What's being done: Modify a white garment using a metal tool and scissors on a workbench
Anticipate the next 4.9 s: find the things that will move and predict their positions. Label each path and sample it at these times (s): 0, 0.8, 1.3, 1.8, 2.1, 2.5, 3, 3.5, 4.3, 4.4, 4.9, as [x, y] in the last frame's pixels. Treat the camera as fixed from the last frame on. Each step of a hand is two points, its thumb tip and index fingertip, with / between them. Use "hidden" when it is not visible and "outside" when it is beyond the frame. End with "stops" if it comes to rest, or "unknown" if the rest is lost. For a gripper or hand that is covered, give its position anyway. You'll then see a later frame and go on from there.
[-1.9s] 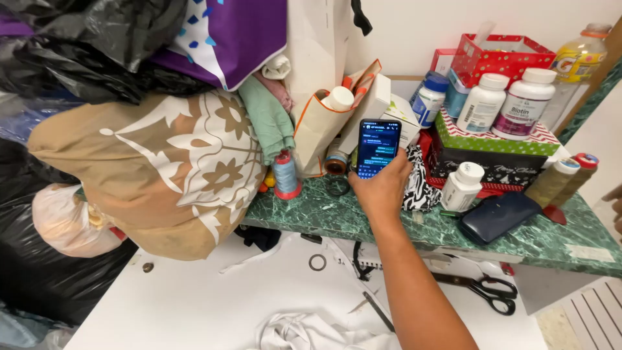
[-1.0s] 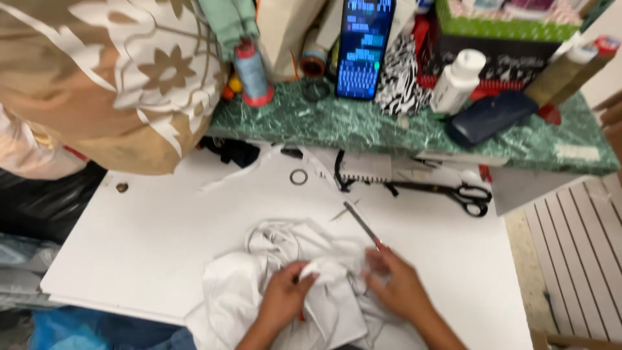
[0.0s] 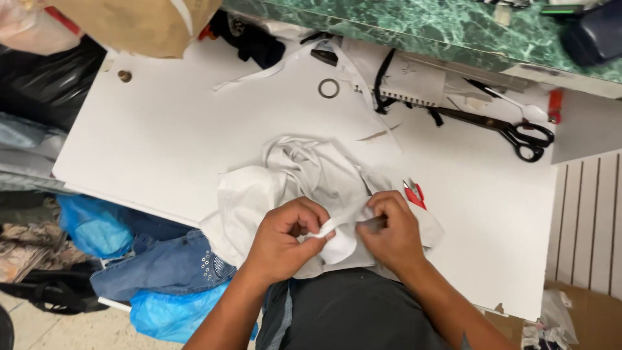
white garment: [306, 204] [306, 208] [312, 202] [304, 199] [310, 186] [325, 195] [307, 203] [305, 197] [301, 201] [298, 204] [294, 204]
thin serrated metal blade: [374, 224] [513, 211] [533, 198] [524, 173] [439, 203] [493, 197] [426, 221] [435, 200] [447, 170] [445, 169] [434, 160]
left hand: [332, 234]/[315, 233] [326, 269]/[364, 265] [351, 235]/[375, 249] [357, 253]/[380, 236] [402, 231]/[403, 217] [422, 255]/[421, 217] [406, 239]/[410, 204] [351, 245]/[377, 205] [328, 247]/[365, 217] [335, 246]/[369, 210] [330, 253]/[368, 201]
right hand: [361, 223]/[379, 221] [439, 202]/[461, 211] [449, 185]/[479, 200] [441, 182]/[468, 189] [450, 227]/[434, 222] [507, 253]/[497, 210] [432, 233]/[425, 221] [412, 241]/[393, 233] [452, 202]/[450, 190] [405, 240]/[393, 239] [436, 194]/[444, 180]

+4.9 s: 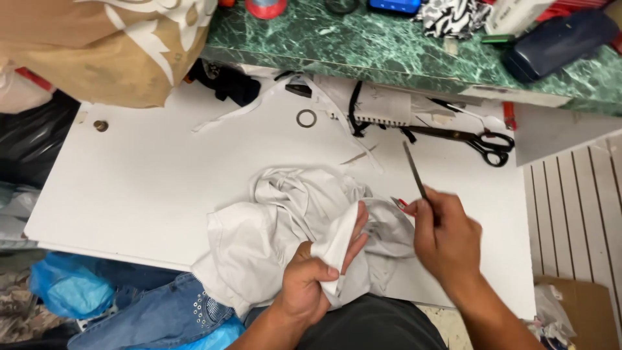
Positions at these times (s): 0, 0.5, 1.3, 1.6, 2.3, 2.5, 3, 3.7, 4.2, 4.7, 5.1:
white garment: [292, 233] [293, 233] [294, 232] [299, 234] [307, 230] [301, 230] [301, 230] [300, 230] [297, 236] stops
thin serrated metal blade: [416, 175] [396, 190] hidden hidden [409, 219] [409, 197] [416, 155] [430, 166] [437, 172] [444, 177] [451, 182]
left hand: [333, 277]/[361, 220] [342, 282]/[363, 255] [376, 248]/[374, 235] [381, 257]/[390, 240] [343, 287]/[359, 263] [348, 248]/[364, 243] [364, 229]/[366, 222] [368, 242]/[379, 227] [358, 232]/[364, 208] [374, 234]/[364, 246] [377, 241]/[368, 247]
right hand: [423, 204]/[427, 191] [409, 221]/[407, 207] [414, 257]/[409, 231] [416, 265]/[401, 241] [413, 232]/[416, 221] [401, 209]/[405, 202] [429, 187]/[429, 156] [421, 240]/[415, 228] [445, 214]/[446, 177] [408, 232]/[399, 214] [463, 213]/[461, 182]

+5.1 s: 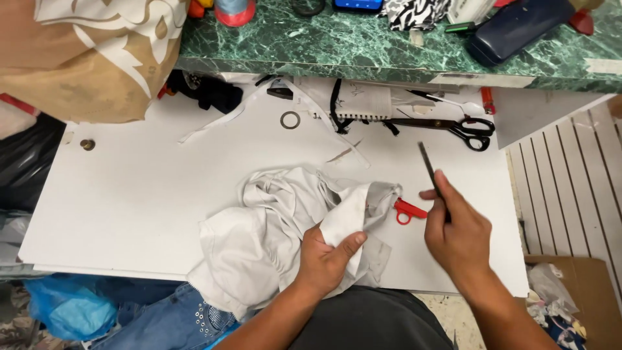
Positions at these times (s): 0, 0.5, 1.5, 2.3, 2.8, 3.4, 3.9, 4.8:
thin serrated metal blade: [431, 173] [409, 180] [545, 184] [443, 175] [396, 188] [394, 183] [415, 134] [418, 172]
left hand: [362, 235]/[355, 242] [366, 239]/[354, 246] [359, 230]/[374, 211] [378, 249]/[363, 246] [360, 251]/[351, 248] [339, 281]/[344, 245] [350, 209]/[356, 199] [359, 221]/[365, 207]
right hand: [445, 203]/[439, 173] [423, 216]/[419, 186] [482, 218]/[502, 206] [453, 207]/[454, 188] [414, 223]/[409, 201] [390, 198]/[395, 190] [393, 167]/[399, 152] [428, 216]/[431, 195]

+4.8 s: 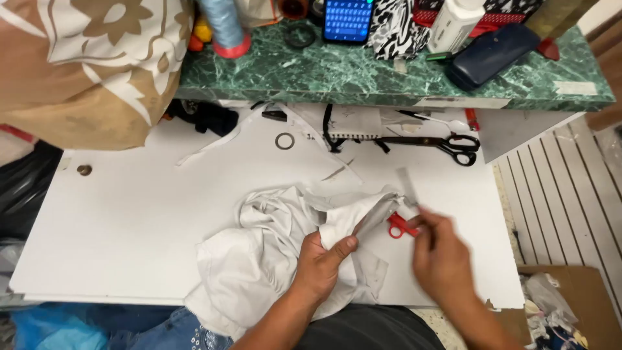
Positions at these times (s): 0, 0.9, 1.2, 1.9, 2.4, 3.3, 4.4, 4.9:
thin serrated metal blade: [408, 190] [423, 196] [405, 195] [383, 198] [364, 202] [376, 176] [419, 179] [389, 201]
left hand: [354, 239]/[359, 225] [349, 244]/[355, 229] [338, 240]/[344, 232] [338, 238]/[344, 226] [340, 245]/[345, 232] [327, 261]/[344, 234] [341, 248]/[344, 251] [328, 249]/[339, 263]
right hand: [420, 232]/[422, 211] [433, 229]/[430, 211] [416, 226]/[414, 209] [379, 255]/[365, 239] [348, 231]/[367, 206] [353, 206]/[359, 197] [426, 211]/[428, 189] [373, 260]/[358, 229]

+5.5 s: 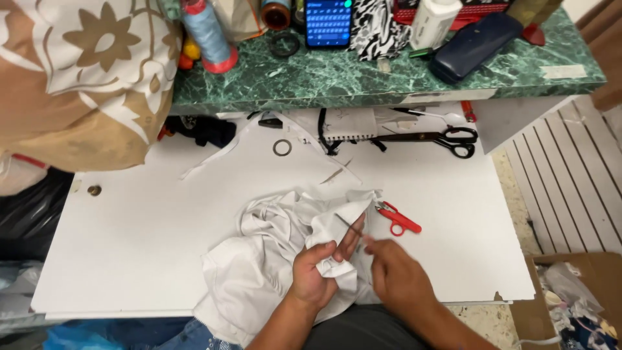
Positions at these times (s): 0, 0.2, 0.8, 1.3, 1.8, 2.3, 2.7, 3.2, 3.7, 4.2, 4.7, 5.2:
thin serrated metal blade: [350, 227] [357, 224] [379, 217] [396, 211] [353, 243] [353, 221] [353, 204] [375, 174] [388, 189] [403, 184] [407, 185] [411, 186]
left hand: [334, 246]/[337, 261] [331, 245]/[337, 261] [335, 243]/[341, 258] [337, 249]/[340, 256] [331, 252]/[330, 263] [329, 259]/[326, 267] [333, 288]/[333, 284] [297, 259]/[353, 248] [345, 219]/[356, 239] [356, 230]/[364, 205] [352, 231]/[354, 256] [347, 234]/[349, 261]
right hand: [380, 260]/[368, 243] [394, 249]/[384, 238] [385, 260]/[371, 250] [408, 239]/[403, 218] [373, 250]/[363, 233] [374, 246]/[368, 223] [359, 203]/[355, 203] [367, 203]/[367, 197] [405, 223]/[401, 198] [421, 221]/[414, 195] [386, 264]/[368, 244] [409, 214]/[419, 193]

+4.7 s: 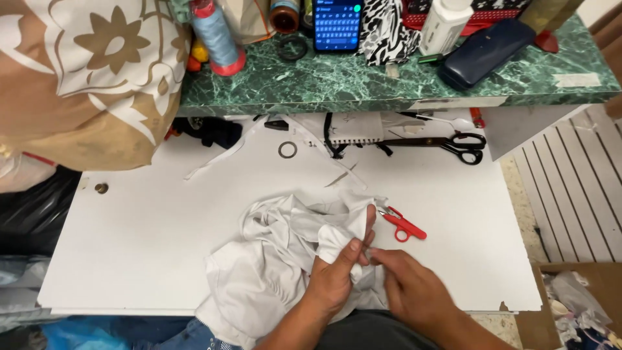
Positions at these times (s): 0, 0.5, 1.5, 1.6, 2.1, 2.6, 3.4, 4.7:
thin serrated metal blade: [413, 192] [418, 193] [375, 203] [377, 203] [383, 203] [381, 200] [402, 193] hidden
left hand: [357, 240]/[359, 265] [352, 243]/[354, 271] [361, 251]/[365, 218] [363, 254]/[365, 222] [360, 256]/[364, 224] [359, 256]/[365, 271] [353, 270]/[358, 230] [352, 264]/[367, 261]
right hand: [391, 273]/[374, 252] [415, 222]/[426, 201] [370, 234]/[380, 219] [370, 234]/[379, 216] [377, 238]/[385, 218] [372, 232]/[381, 218] [419, 223]/[412, 204] [411, 245]/[403, 222]

